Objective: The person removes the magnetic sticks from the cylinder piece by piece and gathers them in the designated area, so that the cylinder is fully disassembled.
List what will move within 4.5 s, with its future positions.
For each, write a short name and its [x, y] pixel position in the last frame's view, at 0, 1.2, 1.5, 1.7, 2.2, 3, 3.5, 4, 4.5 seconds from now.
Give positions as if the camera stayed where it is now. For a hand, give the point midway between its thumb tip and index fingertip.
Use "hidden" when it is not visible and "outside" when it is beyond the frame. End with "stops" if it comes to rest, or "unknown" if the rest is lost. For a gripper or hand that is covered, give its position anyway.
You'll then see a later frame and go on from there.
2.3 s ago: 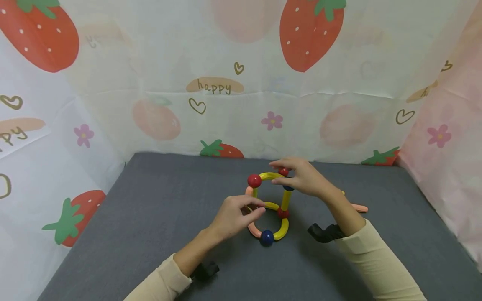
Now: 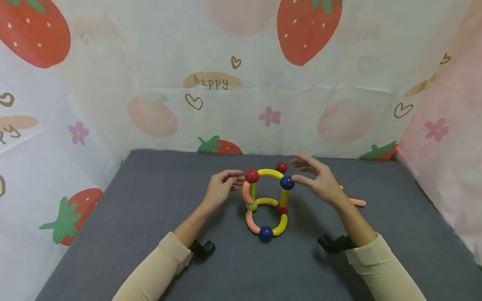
pink curved magnetic stick: [246, 193] [246, 195] [240, 194] [233, 191] [209, 185] [173, 187] [171, 191] stops
left hand: [239, 174] [245, 185] [238, 182] [233, 180] [211, 174] [180, 177] [178, 182] [194, 171] [240, 170]
right hand: [283, 167] [248, 177] [248, 178] [248, 177] [248, 179] [248, 179] [248, 179] [250, 177] [256, 174]

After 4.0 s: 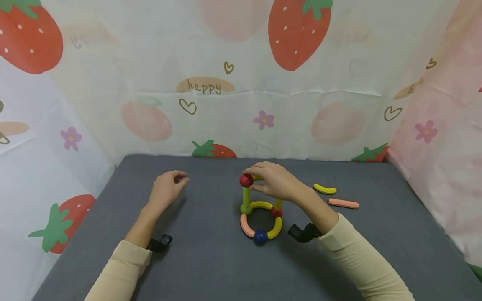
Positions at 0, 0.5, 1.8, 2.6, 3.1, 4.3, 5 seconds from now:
yellow curved magnetic stick: [258, 177] [262, 176] [262, 178] [265, 178] hidden [273, 189] [270, 189]
left hand: [189, 175] [234, 173] [244, 177] [245, 177] [248, 178] [246, 179] [240, 179]
right hand: [244, 180] [249, 177] [252, 179] [251, 178] [252, 177] [257, 176] [272, 184]

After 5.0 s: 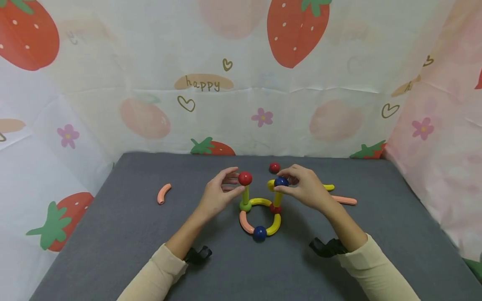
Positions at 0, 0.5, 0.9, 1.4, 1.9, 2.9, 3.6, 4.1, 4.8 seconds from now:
yellow curved magnetic stick: [271, 184] [271, 184] [271, 184] [271, 184] [268, 193] [273, 205] [261, 211] [221, 209] [179, 190]
left hand: [239, 176] [233, 187] [250, 198] [261, 195] [265, 192] [269, 195] [259, 205] [224, 203] [184, 185]

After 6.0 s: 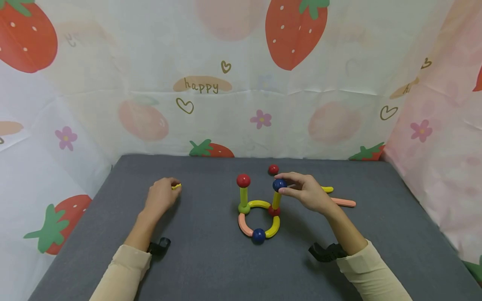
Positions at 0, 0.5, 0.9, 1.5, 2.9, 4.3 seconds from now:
blue magnetic ball: [279, 186] [280, 184] [279, 183] [279, 184] [279, 181] [308, 168]
left hand: [182, 183] [214, 185] [244, 201] [266, 198] [277, 189] [276, 188]
right hand: [272, 182] [272, 181] [272, 181] [272, 181] [273, 177] [298, 165]

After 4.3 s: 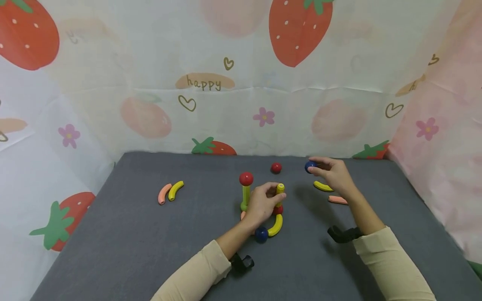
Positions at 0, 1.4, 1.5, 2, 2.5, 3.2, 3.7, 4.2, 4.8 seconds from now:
blue magnetic ball: [311, 167] [316, 174] stops
red magnetic ball: [246, 179] [246, 179] [246, 179] [246, 179] [246, 179] [246, 179] [247, 179] [251, 180] [255, 168]
left hand: [279, 187] [279, 188] [279, 188] [277, 189] [267, 199] [238, 187] [248, 186] stops
right hand: [301, 163] [306, 170] [306, 170] [307, 169] [304, 166] [267, 165] [241, 178] [244, 181] [247, 168]

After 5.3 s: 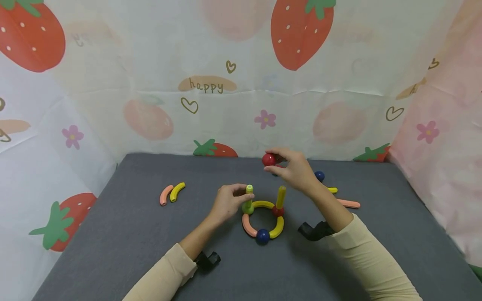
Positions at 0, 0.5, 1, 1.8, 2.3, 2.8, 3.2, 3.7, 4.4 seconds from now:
red magnetic ball: [269, 160] [285, 156] [293, 160] [293, 165] [289, 169] [290, 169] [292, 170] stops
right hand: [261, 161] [276, 157] [283, 160] [284, 163] [281, 167] [281, 168] [283, 166] [287, 165] [284, 174]

